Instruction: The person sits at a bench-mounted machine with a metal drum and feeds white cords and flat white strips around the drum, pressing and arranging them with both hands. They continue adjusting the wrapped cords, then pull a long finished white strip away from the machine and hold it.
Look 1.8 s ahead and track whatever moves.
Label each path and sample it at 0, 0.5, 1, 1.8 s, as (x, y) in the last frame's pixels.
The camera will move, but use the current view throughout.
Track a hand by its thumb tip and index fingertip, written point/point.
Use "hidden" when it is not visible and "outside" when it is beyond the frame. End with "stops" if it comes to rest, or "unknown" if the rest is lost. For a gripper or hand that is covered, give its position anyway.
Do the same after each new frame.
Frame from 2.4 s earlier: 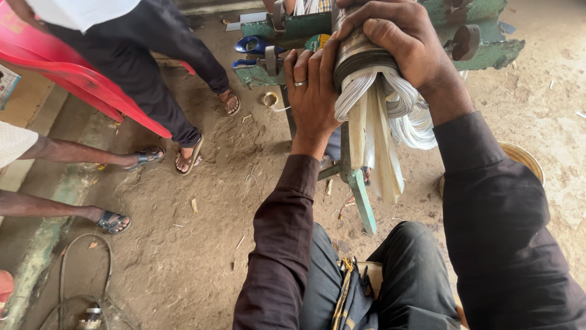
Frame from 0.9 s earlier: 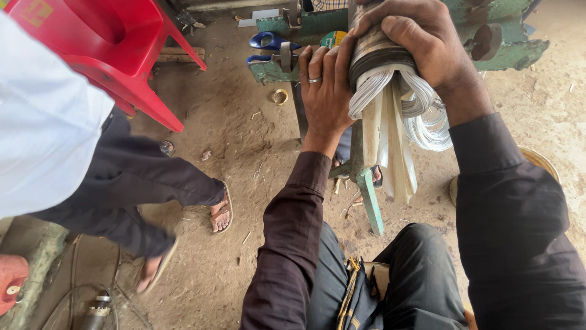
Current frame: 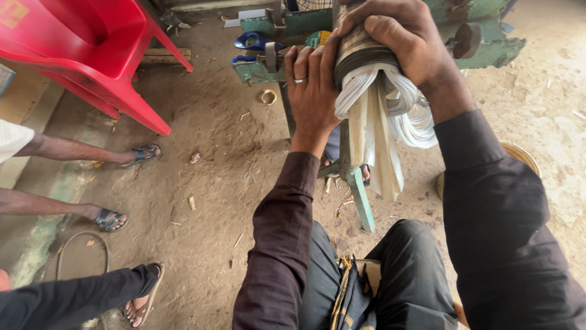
right hand: (375, 28)/(350, 32) (372, 26)/(350, 33) (373, 26)/(351, 31) (371, 23)/(372, 45)

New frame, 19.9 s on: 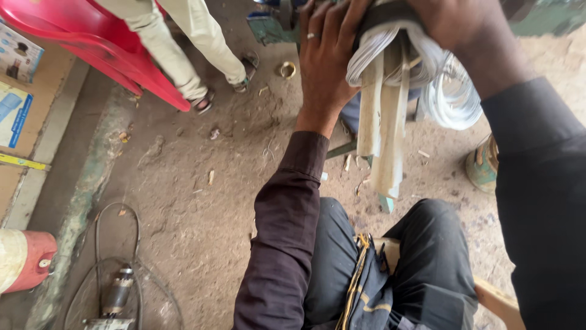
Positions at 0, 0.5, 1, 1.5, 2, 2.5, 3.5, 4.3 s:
long flat white strip: (391, 128) (391, 128) (391, 128) (391, 128) (391, 128) (404, 114) outside (563, 187)
left hand: (388, 45)/outside (391, 44)/outside (365, 97)/(371, 64) (395, 79)/(386, 76) (402, 78)/(397, 59) (409, 65)/(398, 50) (410, 75)/(413, 54) (415, 83)/(402, 71)

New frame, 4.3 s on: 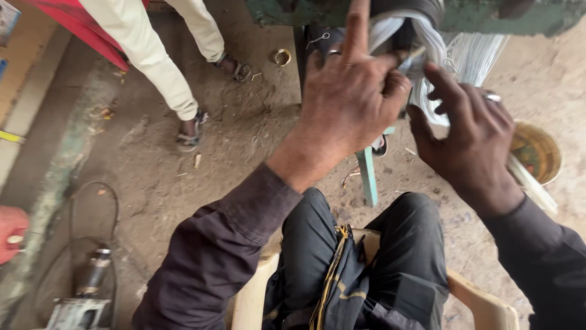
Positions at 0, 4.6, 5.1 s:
right hand: (416, 111)/(439, 68) (435, 82)/(430, 53) (428, 78)/(424, 53)

